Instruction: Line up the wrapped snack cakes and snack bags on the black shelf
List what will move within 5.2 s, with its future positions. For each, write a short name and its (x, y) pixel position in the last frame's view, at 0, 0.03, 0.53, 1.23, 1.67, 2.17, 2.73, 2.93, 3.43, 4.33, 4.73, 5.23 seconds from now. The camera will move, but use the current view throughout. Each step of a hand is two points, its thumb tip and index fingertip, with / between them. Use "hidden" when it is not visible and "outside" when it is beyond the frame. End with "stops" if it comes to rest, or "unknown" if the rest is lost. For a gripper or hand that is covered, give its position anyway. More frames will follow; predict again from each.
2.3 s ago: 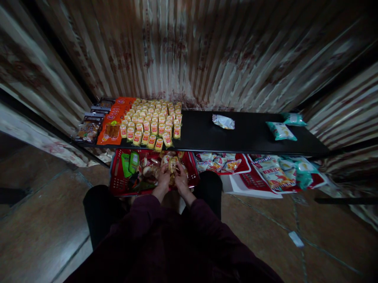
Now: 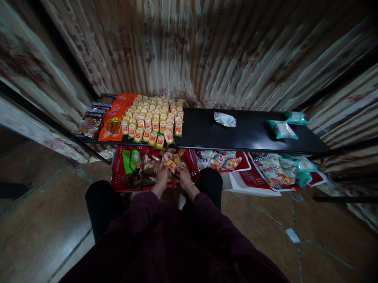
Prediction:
yellow wrapped snack cake with red label: (171, 166) (171, 166) (171, 169) (172, 166) (174, 165) (177, 162) (183, 150) (185, 145) (184, 139) (183, 132) stops
left hand: (168, 166)/(166, 161) (168, 166)/(166, 160) (167, 165)/(167, 163) (171, 168)/(169, 166) (173, 169)/(171, 164) (174, 168)/(174, 160) (178, 157)/(180, 149) (179, 153)/(182, 146) (180, 148)/(182, 140) (183, 140)/(182, 133) stops

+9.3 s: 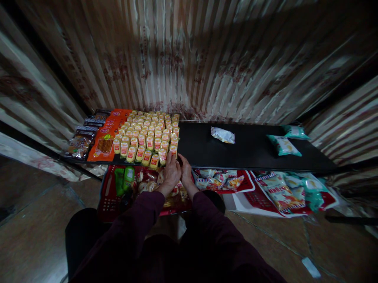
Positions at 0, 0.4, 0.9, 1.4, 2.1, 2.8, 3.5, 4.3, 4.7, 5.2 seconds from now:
left hand: (176, 162)/(177, 154) (177, 162)/(176, 155) (174, 165)/(175, 156) (169, 161)/(166, 150) (168, 156)/(165, 145) (169, 155)/(166, 144) (170, 149)/(166, 139) (166, 136)/(162, 128) stops
right hand: (178, 162)/(177, 155) (178, 162)/(178, 155) (179, 160)/(179, 155) (177, 151)/(180, 145) (176, 145)/(179, 140) (174, 143)/(176, 140) (178, 141)/(181, 138) (179, 131)/(180, 129) (178, 131)/(179, 129) (181, 129)/(182, 127)

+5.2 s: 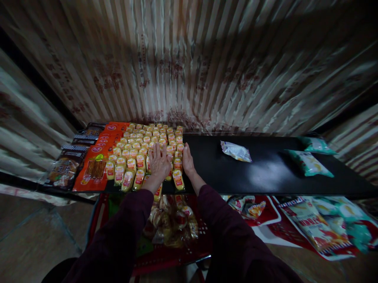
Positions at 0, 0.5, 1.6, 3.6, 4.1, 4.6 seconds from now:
left hand: (169, 156)/(164, 145) (168, 154)/(164, 144) (171, 165)/(167, 154) unknown
right hand: (186, 147)/(186, 143) (186, 143)/(183, 140) (198, 162)/(193, 153) (162, 223)/(155, 208) (160, 219)/(153, 207) (165, 218)/(158, 206)

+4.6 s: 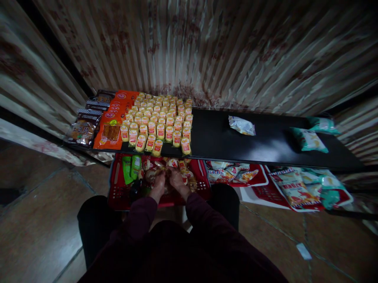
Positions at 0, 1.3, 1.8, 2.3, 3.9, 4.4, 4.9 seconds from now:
left hand: (165, 171)/(166, 172) (164, 173)/(163, 171) (168, 182)/(165, 177) (169, 183)/(166, 179) unknown
right hand: (171, 177)/(166, 168) (175, 175)/(175, 173) (179, 173)/(179, 174) (177, 176)/(180, 174) (173, 180)/(172, 175) (173, 180)/(171, 177) (172, 182)/(170, 178)

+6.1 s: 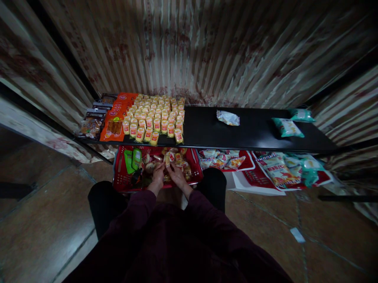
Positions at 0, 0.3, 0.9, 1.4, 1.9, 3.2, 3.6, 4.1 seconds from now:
yellow wrapped snack cake with red label: (167, 160) (168, 160) (168, 162) (168, 160) (168, 147) (164, 132) stops
left hand: (165, 166)/(165, 163) (168, 167)/(166, 163) (169, 169)/(167, 164) (165, 168)/(165, 160) (163, 155)/(163, 151) (162, 147)/(165, 138) stops
right hand: (167, 166)/(166, 163) (168, 166)/(167, 163) (170, 166)/(169, 163) (170, 165)/(169, 161) (170, 154)/(171, 148) (167, 138)/(167, 137) (167, 139)/(166, 138) (169, 142)/(167, 138)

